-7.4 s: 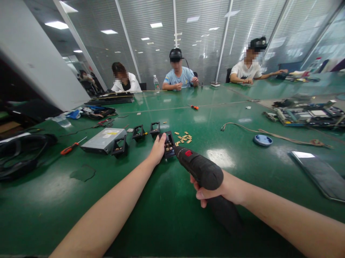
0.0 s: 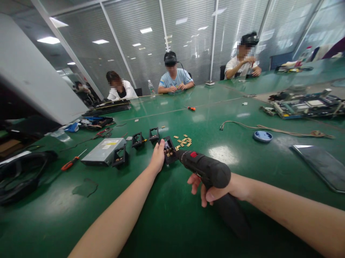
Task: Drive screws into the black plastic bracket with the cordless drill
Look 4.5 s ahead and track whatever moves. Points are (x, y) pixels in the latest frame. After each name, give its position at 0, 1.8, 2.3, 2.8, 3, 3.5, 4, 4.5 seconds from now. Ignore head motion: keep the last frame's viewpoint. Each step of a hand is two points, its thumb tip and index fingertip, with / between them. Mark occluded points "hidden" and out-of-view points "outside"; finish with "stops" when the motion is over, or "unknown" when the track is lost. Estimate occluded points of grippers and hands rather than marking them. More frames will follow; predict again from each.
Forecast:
black cordless drill: (213, 176) (212, 179) (216, 180) (220, 185) (219, 184) (212, 178) stops
right hand: (206, 205)/(190, 184) (204, 208)/(193, 188) (213, 215)/(192, 190) (214, 219)/(196, 195) (216, 220)/(199, 196) (205, 208)/(199, 190) (206, 208)/(202, 192) (207, 211)/(201, 195)

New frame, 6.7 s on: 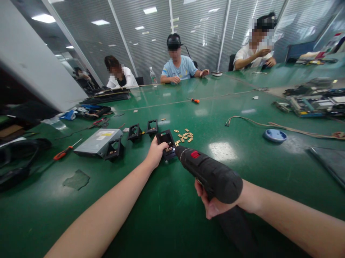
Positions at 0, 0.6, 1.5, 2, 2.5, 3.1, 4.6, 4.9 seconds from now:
black cordless drill: (219, 183) (218, 184) (221, 179) (221, 181) (216, 181) (218, 181) (221, 174) (220, 175)
left hand: (169, 144)/(166, 138) (160, 131)/(165, 138) unknown
right hand: (212, 223)/(200, 199) (212, 225)/(199, 201) (212, 218)/(200, 192) (211, 225)/(198, 195) (206, 221)/(198, 196) (207, 219)/(196, 195) (200, 196)/(201, 182) (200, 198)/(204, 185)

